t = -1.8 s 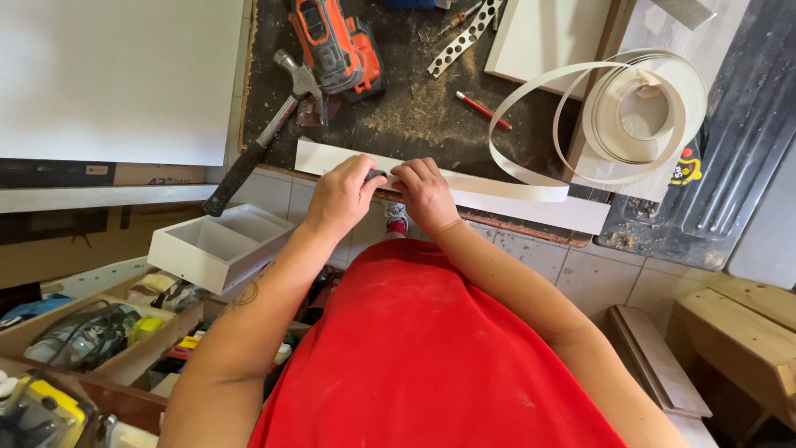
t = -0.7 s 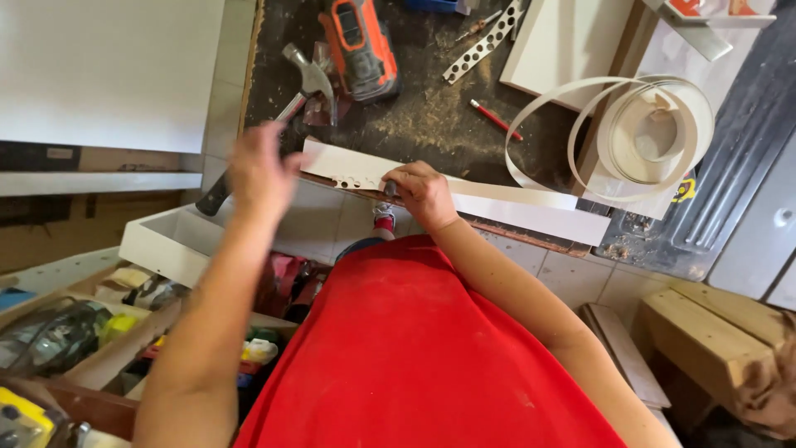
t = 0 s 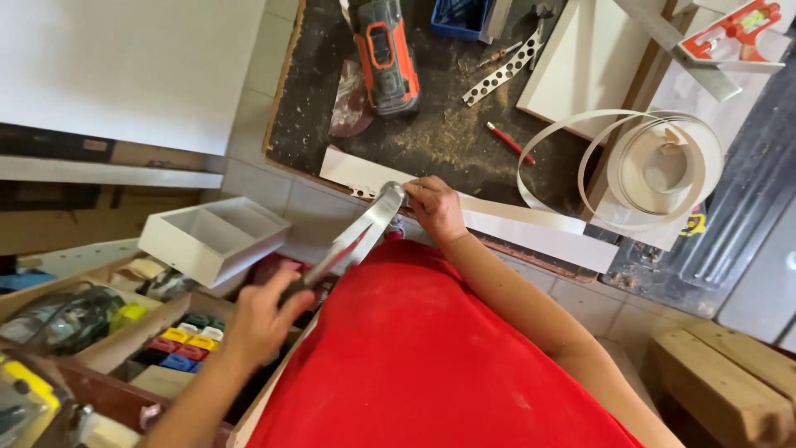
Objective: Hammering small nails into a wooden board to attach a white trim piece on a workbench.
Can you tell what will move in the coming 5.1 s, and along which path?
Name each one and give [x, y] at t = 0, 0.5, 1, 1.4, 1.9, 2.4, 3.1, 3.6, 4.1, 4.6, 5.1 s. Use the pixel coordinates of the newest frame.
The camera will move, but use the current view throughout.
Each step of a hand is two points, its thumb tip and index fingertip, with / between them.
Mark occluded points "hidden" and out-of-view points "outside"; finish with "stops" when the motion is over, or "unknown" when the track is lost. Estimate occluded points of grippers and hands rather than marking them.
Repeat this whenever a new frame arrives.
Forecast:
claw hammer with black grip: [326, 265] [324, 263] [281, 204] [294, 144] [295, 143] [295, 143] [295, 143] [295, 143] [295, 143] [285, 222] [317, 274]
black metal hole punch: [404, 199] [402, 200] [401, 200] [407, 202] [395, 197] [381, 192] [404, 196] [403, 198] [401, 200] [401, 199] [393, 203]
left hand: [307, 297]/[301, 290] [318, 308]/[316, 300] [283, 232]/[259, 241] [302, 162]/[274, 161] [411, 200]/[406, 192] [384, 190]/[374, 185] [413, 204]/[398, 200] [416, 207]/[403, 209] [321, 161]/[297, 137] [287, 246]/[276, 244] [318, 297]/[310, 284]
right hand: [408, 193]/[403, 191] [404, 195]/[399, 190] [406, 194]/[398, 191] [403, 196]/[399, 193] [410, 202]/[413, 196] [408, 208]/[409, 199] [405, 210]/[408, 197] [396, 199]/[396, 191] stops

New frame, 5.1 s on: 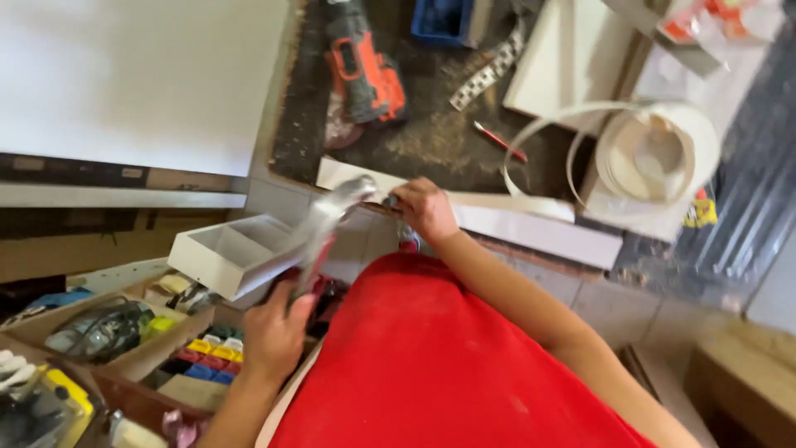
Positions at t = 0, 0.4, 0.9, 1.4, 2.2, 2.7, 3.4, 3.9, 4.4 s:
claw hammer with black grip: [311, 265] [297, 244] [294, 154] [298, 145] stops
black metal hole punch: [392, 200] [394, 194] [401, 199] [390, 193] [369, 184] [389, 187] [392, 184] stops
white edge banding strip with coil: [510, 204] [515, 201] [512, 202] [509, 198] [518, 192] [517, 208] [518, 219] stops
left hand: [310, 287]/[306, 276] [297, 271]/[281, 273] [304, 168]/[277, 168] [407, 202]/[408, 186] [370, 179]/[360, 176] [393, 197]/[385, 192] [399, 188]/[392, 191] [396, 192]/[389, 182] [398, 190]/[394, 182]
right hand: [399, 197]/[395, 189] [397, 194]/[393, 188] [399, 197]/[396, 192] [398, 195]/[401, 185] [416, 195]/[413, 197] [405, 203]/[409, 199] [405, 199]/[412, 197] stops

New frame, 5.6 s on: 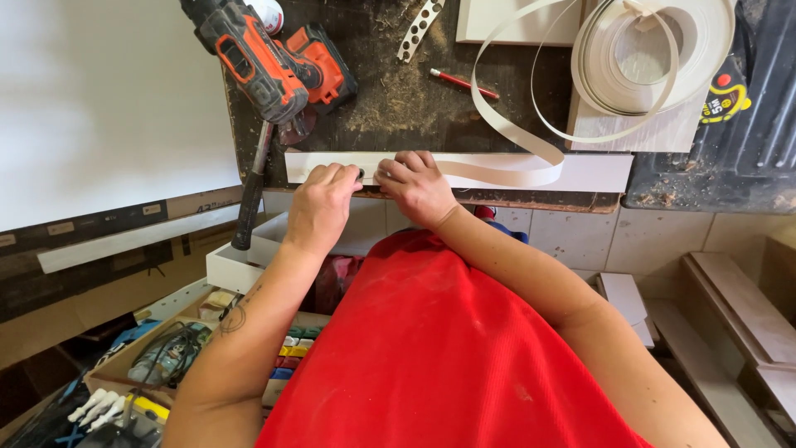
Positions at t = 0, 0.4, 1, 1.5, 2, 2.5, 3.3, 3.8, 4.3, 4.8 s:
claw hammer with black grip: [259, 163] [259, 163] [259, 163] [259, 163] [259, 163] [259, 163] [257, 188] [308, 268] [265, 254] [260, 172]
white edge banding strip with coil: [500, 177] [501, 176] [501, 177] [500, 175] [501, 174] [497, 163] [475, 167] [482, 165] [488, 163] [475, 165]
left hand: [360, 183]/[356, 175] [360, 183]/[354, 173] [356, 183]/[356, 180] [347, 183]/[350, 180] [357, 184]/[358, 180] [352, 185]/[356, 183] [271, 194]/[255, 190] [311, 291]/[300, 292] [275, 272]/[261, 282] [276, 169]/[257, 177]
right hand: [374, 182]/[380, 180] [372, 187]/[381, 181] [374, 184]/[381, 180] [375, 184]/[379, 181] [374, 185]/[380, 181] [355, 180]/[354, 175] [364, 176]/[352, 174] stops

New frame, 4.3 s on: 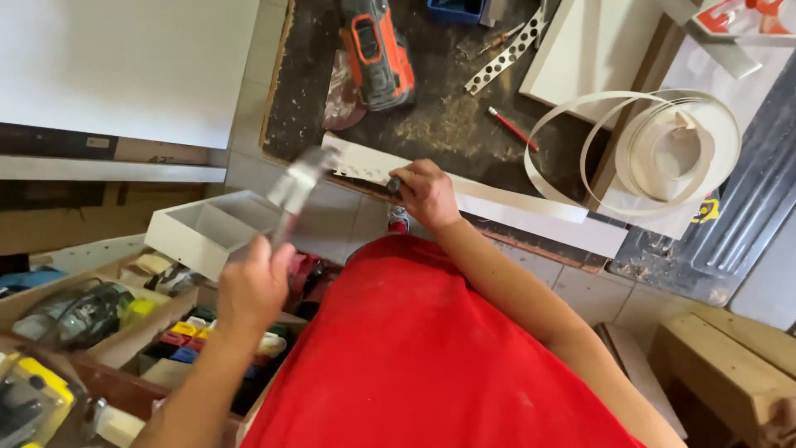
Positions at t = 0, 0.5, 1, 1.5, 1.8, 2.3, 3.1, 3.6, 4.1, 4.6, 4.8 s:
claw hammer with black grip: [285, 230] [291, 147] [297, 143] stops
black metal hole punch: [394, 184] [402, 186] [380, 181] [356, 176] [358, 178] [377, 182] [377, 181] [377, 181] [343, 173] [357, 175] [352, 177]
left hand: [294, 251]/[270, 259] [309, 149]/[286, 150] [406, 200]/[392, 167] [358, 170]/[349, 169] [365, 179]/[354, 175] [390, 187]/[381, 177] [387, 189]/[383, 178] [386, 189]/[385, 180] [332, 159]/[333, 166] [352, 150]/[362, 167] [349, 150]/[359, 167]
right hand: [397, 182]/[390, 178] [399, 182]/[392, 177] [400, 181]/[393, 172] [395, 188]/[406, 166] [392, 188]/[404, 172] [392, 188]/[402, 172] [391, 188]/[401, 173] [391, 187]/[400, 173] [386, 185]/[388, 179] stops

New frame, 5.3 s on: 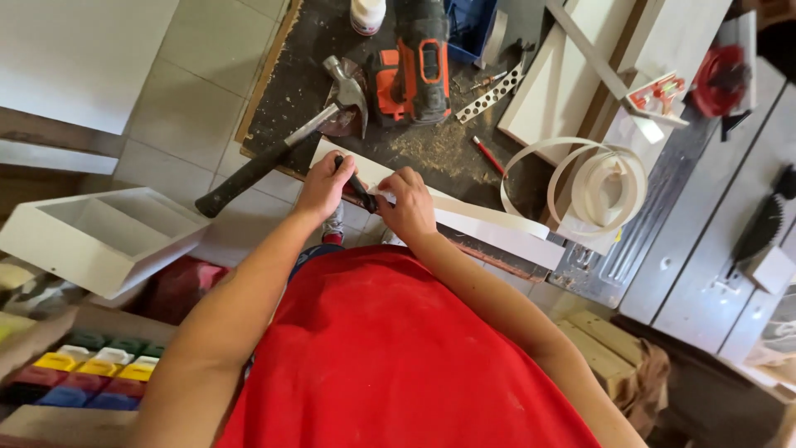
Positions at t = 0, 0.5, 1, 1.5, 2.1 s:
black metal hole punch: [356, 184] [354, 185] [349, 195] [342, 214] [339, 210]
left hand: [359, 156]/[360, 174] [358, 158]/[355, 175] [352, 163]/[348, 184] [364, 201]/[369, 194] [369, 187]/[365, 199]

